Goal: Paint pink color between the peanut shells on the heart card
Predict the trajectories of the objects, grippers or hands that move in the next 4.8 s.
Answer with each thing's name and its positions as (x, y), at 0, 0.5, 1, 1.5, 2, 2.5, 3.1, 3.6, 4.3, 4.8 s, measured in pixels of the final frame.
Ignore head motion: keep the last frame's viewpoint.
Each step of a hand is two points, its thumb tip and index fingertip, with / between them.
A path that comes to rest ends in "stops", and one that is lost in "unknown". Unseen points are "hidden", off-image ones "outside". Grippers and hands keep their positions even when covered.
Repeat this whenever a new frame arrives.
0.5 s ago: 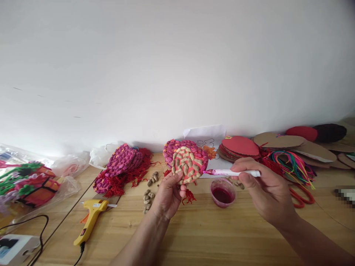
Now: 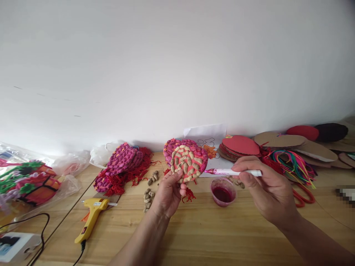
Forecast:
white paint brush pen with pink tip: (234, 172) (236, 170) (237, 168) (235, 172) (238, 171) (226, 188) (224, 187) (235, 162) (228, 166) (226, 169)
left hand: (183, 171)/(179, 174) (183, 171)/(179, 174) (185, 172)/(179, 174) (184, 172)/(180, 171) (185, 171)/(181, 170) (187, 172)/(181, 171) (186, 171)/(183, 172) (188, 172)/(184, 173) (190, 174)/(187, 174) (189, 174)/(186, 175)
right hand: (242, 173)/(236, 170) (243, 171)/(237, 169) (244, 169)/(239, 167) (240, 176)/(235, 170) (241, 172)/(237, 169) (224, 185)/(223, 187) (223, 184)/(221, 188) (236, 163)/(232, 160) (230, 171)/(225, 165) (231, 172)/(225, 167)

